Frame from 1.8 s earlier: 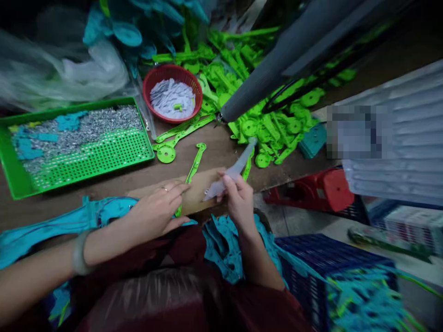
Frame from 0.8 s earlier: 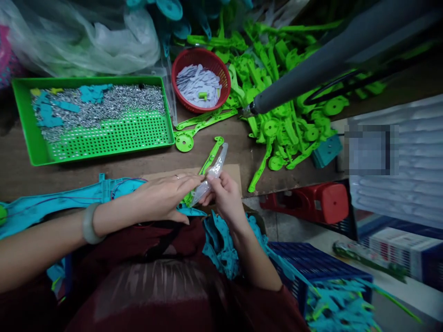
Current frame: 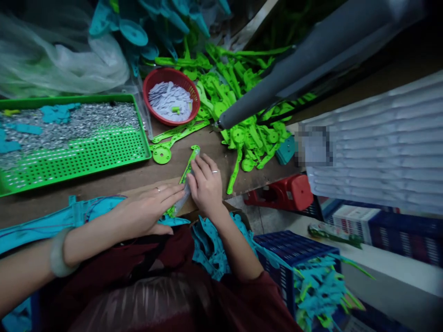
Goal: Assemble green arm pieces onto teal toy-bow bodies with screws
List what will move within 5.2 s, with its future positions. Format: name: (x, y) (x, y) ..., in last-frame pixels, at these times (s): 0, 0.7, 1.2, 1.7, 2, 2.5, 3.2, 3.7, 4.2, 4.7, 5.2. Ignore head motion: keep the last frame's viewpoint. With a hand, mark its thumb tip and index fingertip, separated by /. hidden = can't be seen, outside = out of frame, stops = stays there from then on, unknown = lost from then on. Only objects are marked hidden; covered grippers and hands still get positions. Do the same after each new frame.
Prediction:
green arm cover piece: hidden (262, 155) (194, 187) (215, 201) (204, 193) (217, 188) (187, 176) (187, 176) (184, 177) (192, 181) (192, 184)
left hand: (171, 231)/(187, 194) (175, 226)/(189, 189) (176, 227)/(183, 175) (177, 259)/(178, 225) (174, 240)/(183, 223) (183, 249)/(180, 220) (167, 218)/(158, 194) (166, 216)/(158, 194) (166, 219)/(161, 198) (169, 223)/(162, 196) (167, 221)/(170, 205)
right hand: (185, 176)/(184, 163) (263, 170)/(260, 175) (194, 205)/(199, 181) (192, 241)/(196, 227) (187, 244)/(167, 252) (196, 234)/(188, 215) (164, 215)/(168, 197) (161, 213)/(168, 197) (160, 216)/(166, 201) (162, 214)/(171, 200) (168, 214)/(170, 200)

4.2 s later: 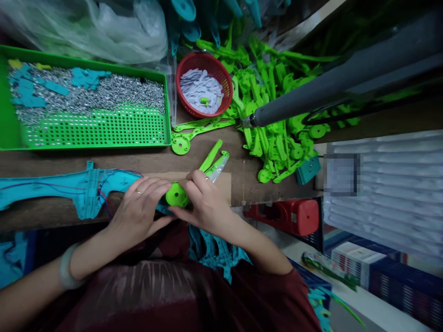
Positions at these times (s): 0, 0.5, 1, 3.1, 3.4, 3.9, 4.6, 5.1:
clear plastic blade insert: (216, 172) (216, 172) (216, 172) (212, 179) (201, 179) stops
green arm cover piece: (199, 172) (206, 178) (205, 181) (207, 173) (199, 172) stops
left hand: (173, 210)/(173, 188) (175, 215)/(176, 186) (173, 212)/(180, 197) (84, 241)/(110, 227) (89, 229)/(106, 219) (84, 231)/(102, 222) (82, 218)/(84, 203) (83, 221)/(80, 203)
right hand: (169, 206)/(177, 192) (171, 204)/(182, 192) (176, 206)/(181, 192) (231, 151)/(225, 151) (177, 210)/(175, 206) (109, 229)/(108, 216) (84, 220)/(87, 204) (81, 211)/(84, 206)

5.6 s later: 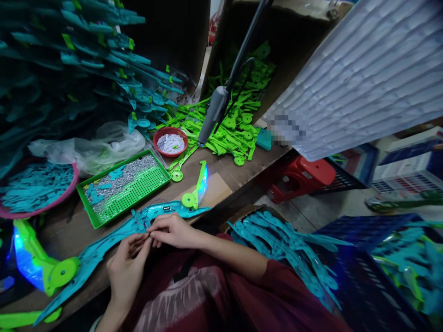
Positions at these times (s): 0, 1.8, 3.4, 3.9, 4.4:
green arm cover piece: (199, 184) (192, 189) (192, 189) (192, 189) (191, 196)
gray electric screwdriver: (213, 115) (194, 179) hidden (184, 201) (165, 141)
left hand: (150, 241)/(142, 237) (180, 220)/(184, 208) stops
right hand: (149, 237)/(146, 237) (179, 197)/(179, 207) unknown

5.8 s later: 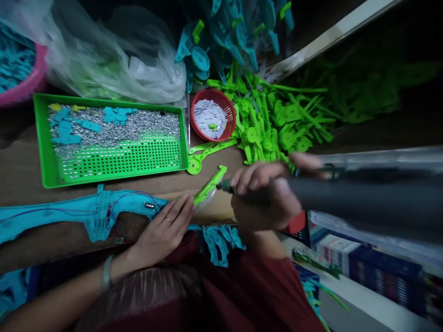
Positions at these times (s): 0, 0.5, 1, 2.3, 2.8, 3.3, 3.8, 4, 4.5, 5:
green arm cover piece: (207, 188) (208, 188) (198, 194) (208, 193) (206, 193) (211, 200) stops
gray electric screwdriver: (339, 196) (290, 224) (251, 113) (304, 182) (307, 180) (327, 139) stops
teal bow body with wires: (100, 211) (100, 211) (100, 211) (100, 211) (100, 211) (100, 211) (119, 234) (118, 243) (122, 231) (126, 228)
left hand: (182, 224)/(194, 207) (184, 224)/(195, 207) (184, 223)/(194, 206) (185, 229)/(196, 212) (193, 228)/(201, 211) (84, 268)/(109, 248) (114, 238)/(122, 229) (121, 233)/(132, 221) (121, 241)/(138, 229) (120, 241)/(131, 229)
right hand: (267, 174)/(288, 156) (225, 200)/(220, 208) (179, 118)/(183, 120) (261, 167)/(271, 161) (269, 170)/(272, 159) (143, 272)/(153, 250) (135, 262)/(124, 262) (129, 275)/(120, 274) (144, 270)/(143, 264) (147, 257)/(142, 257)

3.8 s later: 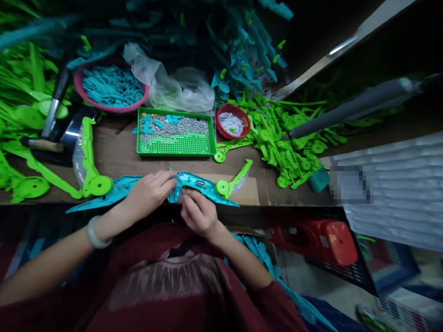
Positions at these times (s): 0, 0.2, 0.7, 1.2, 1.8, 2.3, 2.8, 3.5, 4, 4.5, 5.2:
teal bow body with wires: (176, 184) (176, 188) (177, 184) (182, 179) (181, 176) (178, 177) (178, 176) (178, 178) (175, 182) (171, 186) (180, 177)
left hand: (173, 186)/(176, 184) (177, 184)/(184, 178) (176, 190)/(187, 186) (179, 184)/(183, 183) (184, 187)/(185, 189) (187, 190)/(186, 189) (183, 192)/(186, 184) (185, 196)/(184, 190) unknown
right hand: (186, 204)/(181, 198) (184, 207)/(178, 205) (191, 213)/(188, 212) (194, 203)/(190, 203) (200, 170)/(190, 170) (190, 172)/(188, 174) stops

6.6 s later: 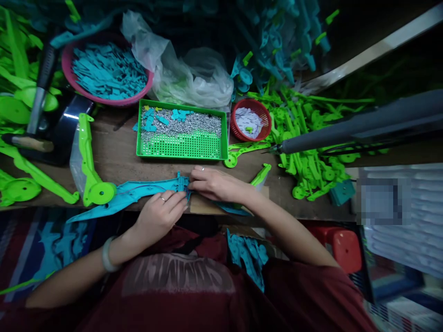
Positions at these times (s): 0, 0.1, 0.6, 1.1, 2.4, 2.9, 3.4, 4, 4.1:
left hand: (184, 206)/(186, 202) (185, 205)/(186, 201) (192, 207)/(189, 203) (193, 202)/(195, 192) unknown
right hand: (195, 190)/(191, 192) (196, 191)/(191, 192) (200, 191)/(192, 190) (207, 197)/(202, 190) unknown

